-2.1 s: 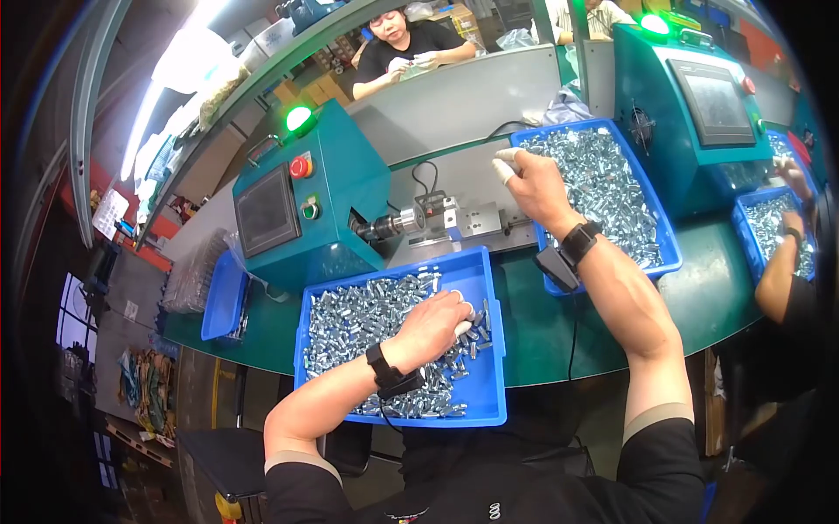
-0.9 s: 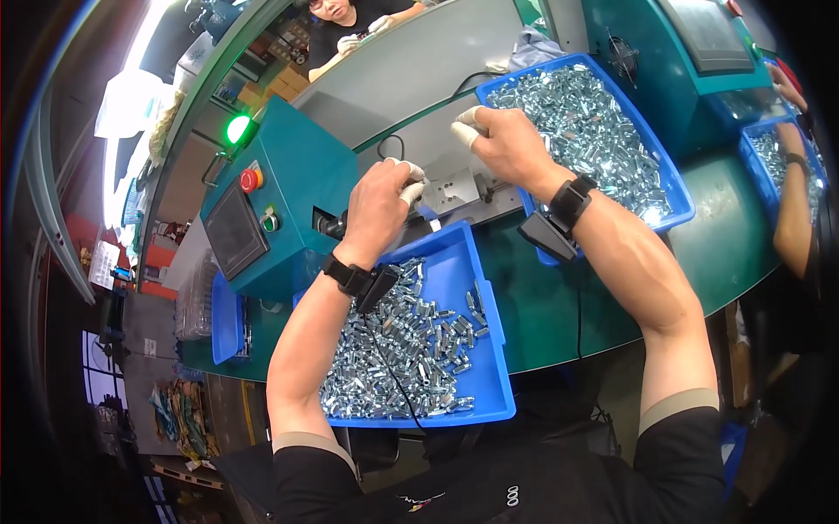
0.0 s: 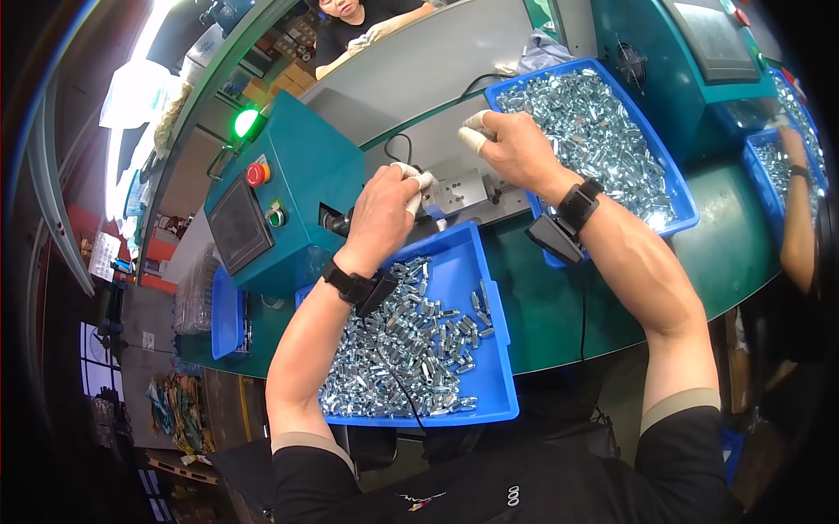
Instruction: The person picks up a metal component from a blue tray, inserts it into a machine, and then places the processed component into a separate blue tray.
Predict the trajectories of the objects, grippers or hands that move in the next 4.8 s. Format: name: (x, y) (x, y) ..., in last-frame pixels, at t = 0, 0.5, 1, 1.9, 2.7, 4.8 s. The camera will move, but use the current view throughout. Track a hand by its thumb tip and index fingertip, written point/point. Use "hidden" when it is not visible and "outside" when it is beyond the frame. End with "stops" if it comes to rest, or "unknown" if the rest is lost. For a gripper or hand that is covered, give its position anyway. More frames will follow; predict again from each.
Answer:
sliding metal fixture block: (433, 206) (433, 206) (432, 196) (428, 196) (399, 205) (437, 203)
left hand: (420, 196)/(429, 178) (384, 299)/(390, 281) (380, 328)/(386, 315) (398, 348)/(403, 334) (400, 351)/(404, 335) (406, 353)/(411, 338)
right hand: (464, 134)/(470, 126) (461, 160)/(462, 149) (464, 172)/(464, 165) (456, 192)/(454, 161) (429, 211)/(418, 166) (428, 176)/(435, 141)

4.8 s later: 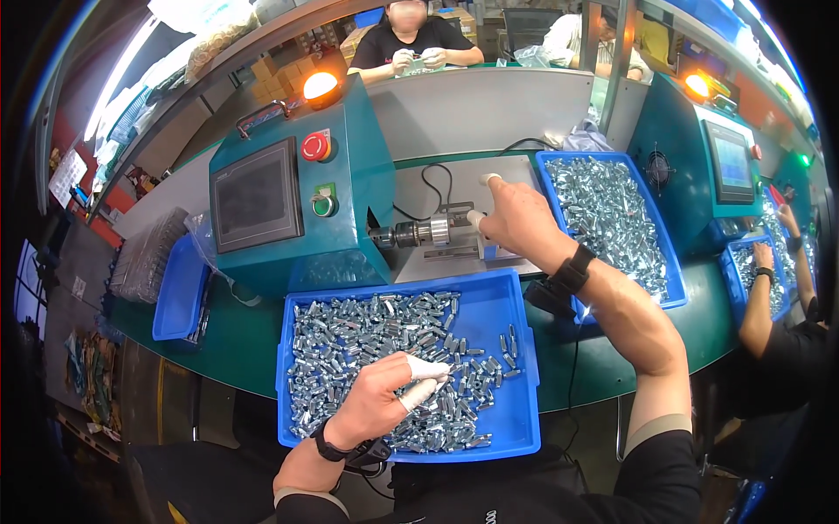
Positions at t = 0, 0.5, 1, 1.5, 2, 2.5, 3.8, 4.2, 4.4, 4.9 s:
small silver metal fitting: hidden hidden hidden (487, 346) (504, 202) (474, 223) (464, 224) (468, 227) stops
left hand: (432, 385)/(444, 370) (431, 379)/(443, 366) (467, 363)/(478, 349) (471, 350)/(482, 343) (497, 205)/(497, 190) (467, 223)/(469, 214) (429, 340)/(439, 321) (409, 361)/(417, 347) (410, 366)/(417, 352) (420, 379)/(426, 364)
right hand: (476, 215)/(487, 185) (575, 189)/(586, 161) (503, 206)/(505, 182) (509, 194)/(510, 179) (515, 186)/(516, 180) (515, 184)/(517, 186) (500, 220)/(493, 200) (498, 242)/(491, 225) (498, 249)/(489, 230) (497, 252)/(483, 233)

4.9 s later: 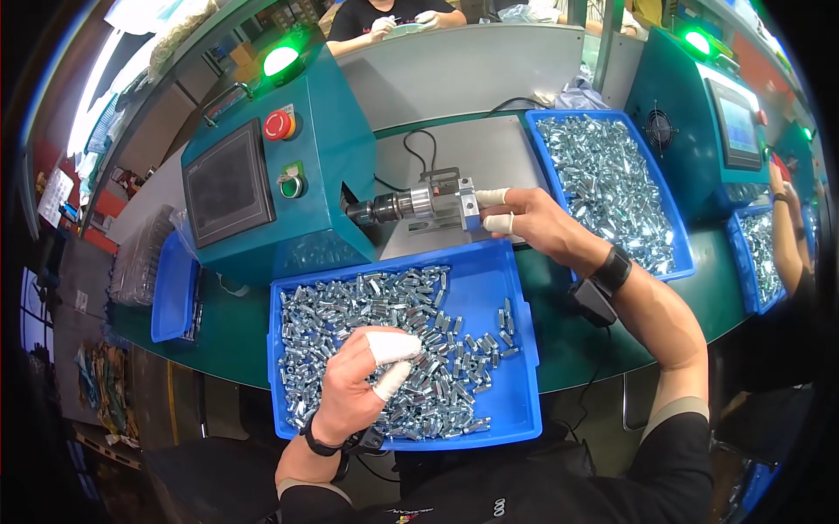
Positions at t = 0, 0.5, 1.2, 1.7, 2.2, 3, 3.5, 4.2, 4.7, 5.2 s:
sliding metal fixture block: (468, 204) (446, 207) (442, 206) (445, 207) (474, 212) (474, 205) stops
small silver metal fitting: hidden hidden hidden hidden hidden hidden (454, 319) (467, 188) (461, 194) (454, 195)
left hand: (410, 365)/(415, 350) (415, 370)/(420, 353) (414, 371)/(421, 351) (418, 368)/(424, 352) (416, 364)/(424, 349) (424, 351)/(434, 339) (441, 324)/(450, 316) (457, 190)/(457, 182) (441, 218)/(447, 199) (391, 323)/(396, 301)
right hand: (488, 220)/(472, 201) (467, 220)/(453, 206) (466, 223)/(452, 206) (462, 211)/(454, 202) (465, 188)/(479, 163) (549, 155)/(561, 125) (484, 147)/(487, 133) (491, 142)/(487, 135) (489, 163)/(483, 158) (489, 180)/(478, 172)

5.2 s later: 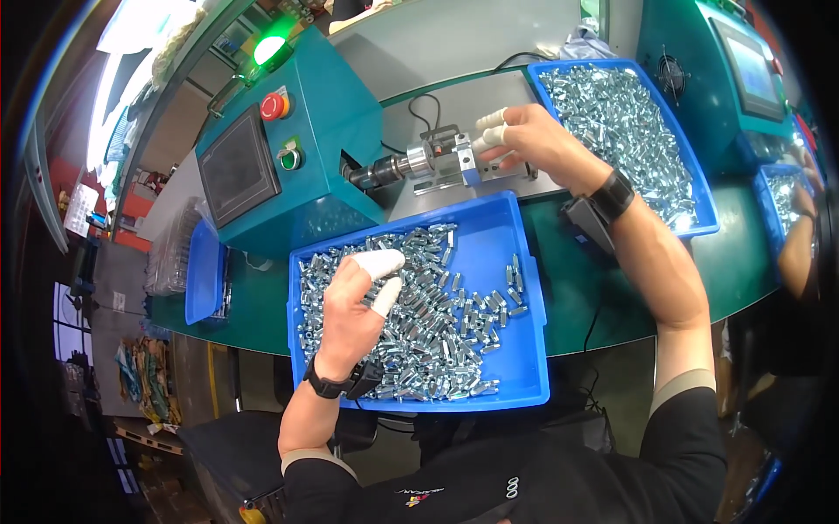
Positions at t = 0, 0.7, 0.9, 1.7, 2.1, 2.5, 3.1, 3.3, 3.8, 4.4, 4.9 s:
sliding metal fixture block: (465, 159) (438, 162) (437, 162) (474, 164) (473, 160) (473, 160) (473, 160) (473, 160) (473, 160) (473, 162) (452, 161)
small silver metal fitting: hidden hidden hidden hidden hidden hidden (446, 309) (457, 257) (460, 143) (448, 150) (438, 155)
left hand: (395, 282)/(397, 261) (409, 303)/(410, 282) (411, 307)/(411, 285) (418, 310)/(422, 290) (424, 306)/(427, 287) (445, 314)/(449, 296) (439, 315)/(443, 305) (453, 263)/(457, 250) (456, 151)/(457, 139) (447, 173)/(461, 155) (392, 291)/(392, 265)
right hand: (485, 134)/(479, 129) (459, 145)/(454, 138) (456, 147)/(453, 139) (469, 132)/(479, 125) (468, 135)/(472, 102) (570, 85)/(585, 53) (495, 102)/(502, 78) (490, 104)/(495, 81) (491, 103)/(498, 83) (485, 133)/(484, 120) (473, 152)/(462, 123)

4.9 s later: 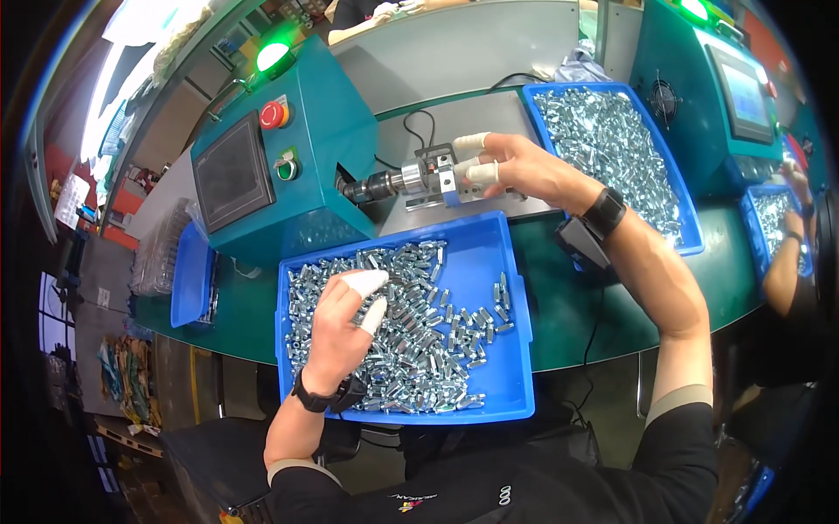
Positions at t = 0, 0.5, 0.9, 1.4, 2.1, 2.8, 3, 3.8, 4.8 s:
sliding metal fixture block: (447, 179) (434, 179) (449, 179) (466, 180) stops
small silver metal fitting: (433, 173) (441, 173) (447, 172) (455, 172) hidden hidden hidden hidden hidden
small silver metal fitting: hidden hidden hidden hidden hidden (487, 324) (482, 265) (465, 161) hidden
left hand: (383, 304)/(384, 279) (386, 317)/(389, 296) (390, 323)/(395, 302) (394, 323)/(397, 303) (419, 328)/(422, 307) (473, 333)/(481, 319) (468, 274)/(474, 254) (453, 167)/(459, 155) (445, 164)/(461, 159)

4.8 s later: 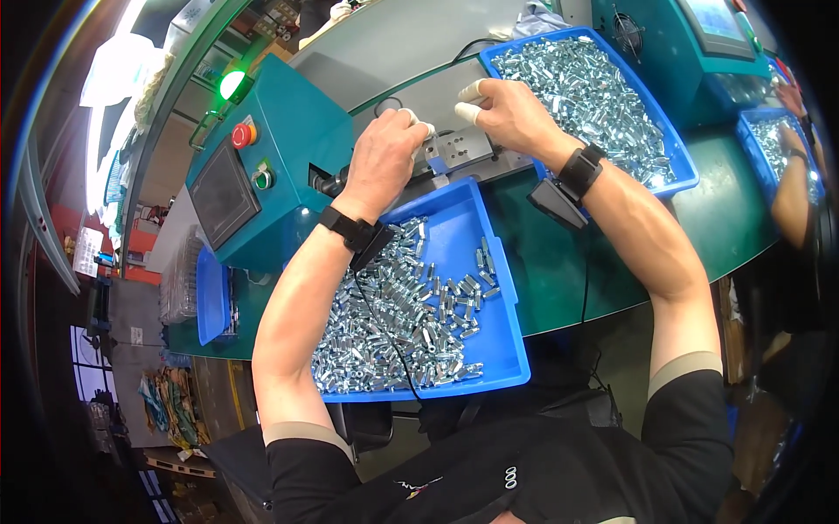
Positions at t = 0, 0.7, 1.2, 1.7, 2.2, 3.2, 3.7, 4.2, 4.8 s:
sliding metal fixture block: (433, 155) (433, 155) (420, 154) (400, 161) (400, 160) (428, 154) stops
small silver metal fitting: hidden hidden hidden hidden hidden hidden (443, 281) (424, 204) (418, 137)
left hand: (411, 142)/(425, 134) (397, 179)/(403, 151) (375, 266)/(373, 239) (376, 278)/(373, 256) (386, 283)/(383, 263) (432, 304)/(437, 280) (435, 292)/(441, 277) (419, 219)/(425, 201) (410, 145)/(414, 131)
right hand: (460, 108)/(466, 94) (446, 135)/(444, 115) (437, 154)/(425, 124) (420, 154)/(409, 128) (420, 161)/(408, 134) (416, 135)/(422, 103) (449, 118)/(453, 91) (511, 85)/(520, 48) (460, 98)/(465, 75)

